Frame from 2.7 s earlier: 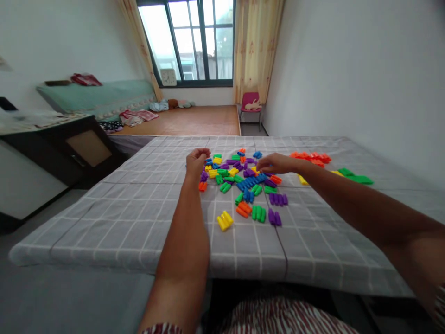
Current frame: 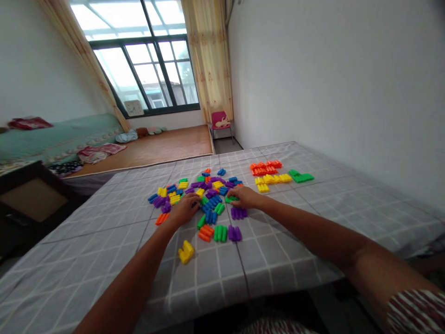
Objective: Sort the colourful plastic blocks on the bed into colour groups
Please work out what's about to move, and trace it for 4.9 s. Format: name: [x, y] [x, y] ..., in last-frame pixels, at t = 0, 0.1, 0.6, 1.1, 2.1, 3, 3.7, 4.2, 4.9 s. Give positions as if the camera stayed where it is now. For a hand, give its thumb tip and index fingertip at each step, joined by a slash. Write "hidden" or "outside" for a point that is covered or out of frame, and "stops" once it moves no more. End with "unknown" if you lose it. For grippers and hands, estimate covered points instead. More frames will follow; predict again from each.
green plastic block: [201, 179] [201, 179] [201, 179] [201, 179] [198, 181] [299, 160] [300, 169] stops
right hand: [232, 204]/[229, 199] [234, 199]/[230, 195] [302, 162]/[302, 161] [299, 167]/[300, 168] [200, 182]/[198, 180] [300, 157]/[302, 155] [301, 161]/[300, 165] [302, 153]/[298, 154] [232, 205]/[226, 203]

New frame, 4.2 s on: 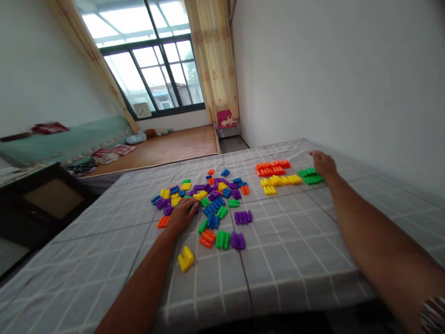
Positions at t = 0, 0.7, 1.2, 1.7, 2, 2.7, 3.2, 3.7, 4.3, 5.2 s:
green plastic block: [234, 203] [234, 203] [234, 203] [234, 203] [234, 203] [237, 212] [233, 197] [313, 175] stops
blue plastic block: hidden [208, 213] [209, 211] [204, 209] [198, 204] [195, 208] [194, 208] [197, 207] [201, 208] [194, 218]
left hand: [197, 206]/[200, 203] [196, 209]/[203, 205] [208, 216]/[212, 208] [209, 215]/[208, 205] [202, 207]/[200, 200] [201, 207]/[201, 199] [200, 207]/[200, 199] [201, 206]/[200, 198] [202, 207]/[202, 200] [191, 209]/[199, 205]
right hand: [314, 151]/[308, 152] [235, 208]/[229, 205] [219, 206]/[216, 200] [222, 200]/[223, 192] [228, 190]/[225, 190] [233, 211]/[233, 210] [235, 194]/[233, 193] [308, 170]/[314, 171] [315, 169]/[320, 171] [227, 213]/[225, 207]

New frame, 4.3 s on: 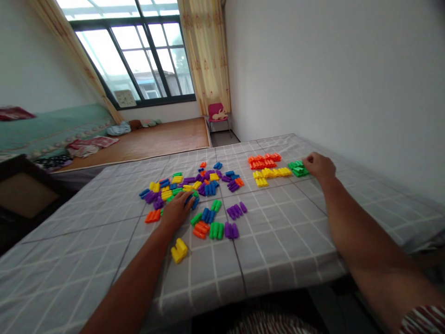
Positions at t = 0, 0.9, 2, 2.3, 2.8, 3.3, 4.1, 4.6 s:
green plastic block: [216, 206] [216, 200] [300, 171] stops
blue plastic block: [193, 201] [185, 212] stops
blue three-ridged block: hidden hidden hidden hidden [191, 197] [211, 202] stops
left hand: [193, 200]/[193, 194] [181, 204]/[189, 199] [182, 202]/[188, 198] [184, 204]/[189, 200] [167, 202]/[170, 197] [176, 205]/[182, 201] [171, 201]/[176, 198] [174, 199]/[178, 196]
right hand: [301, 162]/[306, 164] [218, 205]/[216, 200] [310, 162]/[310, 168] [281, 161]/[279, 159] [206, 196]/[202, 192] [210, 186]/[215, 187] [218, 182]/[218, 182] [194, 216]/[194, 208]

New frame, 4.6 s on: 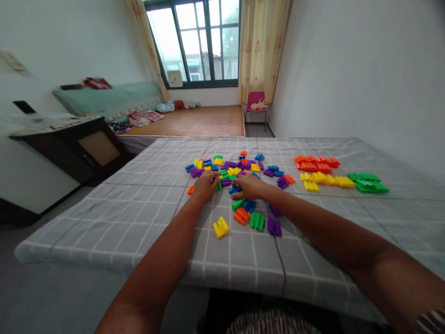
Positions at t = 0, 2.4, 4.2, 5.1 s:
right hand: [234, 198]/[234, 190] [299, 148]/[292, 144] [303, 144]/[308, 147] [260, 184]/[253, 178]

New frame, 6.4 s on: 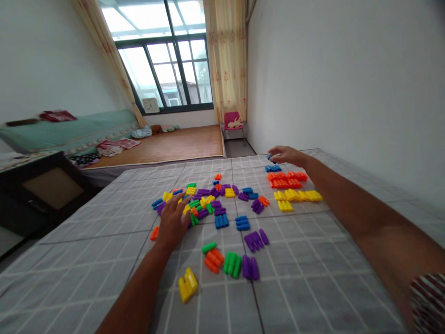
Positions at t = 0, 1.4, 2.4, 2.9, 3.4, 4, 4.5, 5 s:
blue plastic block: [270, 157] [277, 175] hidden hidden hidden hidden hidden hidden
blue plastic block: hidden hidden [249, 162] [268, 168] stops
blue plastic block: hidden [191, 192] [191, 192] [191, 192] [191, 192] [192, 191] [210, 191] [218, 195]
left hand: [190, 210]/[193, 197] [158, 207]/[163, 199] [183, 211]/[184, 208] [184, 212]/[186, 210] [180, 211]/[185, 208] [184, 218]/[189, 216] stops
right hand: [270, 160]/[268, 155] [207, 193]/[200, 193] [249, 168]/[247, 161] [264, 169]/[267, 165] unknown

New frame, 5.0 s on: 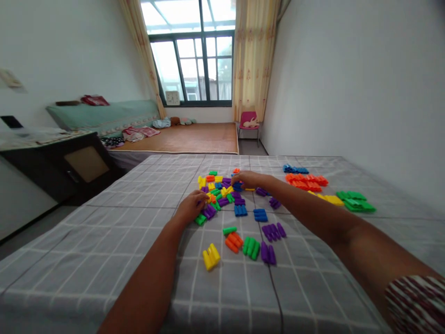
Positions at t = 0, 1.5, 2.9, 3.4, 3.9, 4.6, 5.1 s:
blue three-ridged block: [241, 211] [241, 211] [307, 160] [302, 168] [306, 168] stops
blue three-ridged block: [260, 215] [260, 215] [260, 215] [260, 215] [260, 215] [287, 164] hidden
blue plastic block: [237, 186] [298, 169] hidden hidden hidden hidden hidden
right hand: [244, 188]/[232, 187] [296, 163]/[296, 162] [304, 164]/[302, 160] [309, 170]/[300, 165] [271, 189]/[264, 187] [289, 165]/[288, 164] unknown

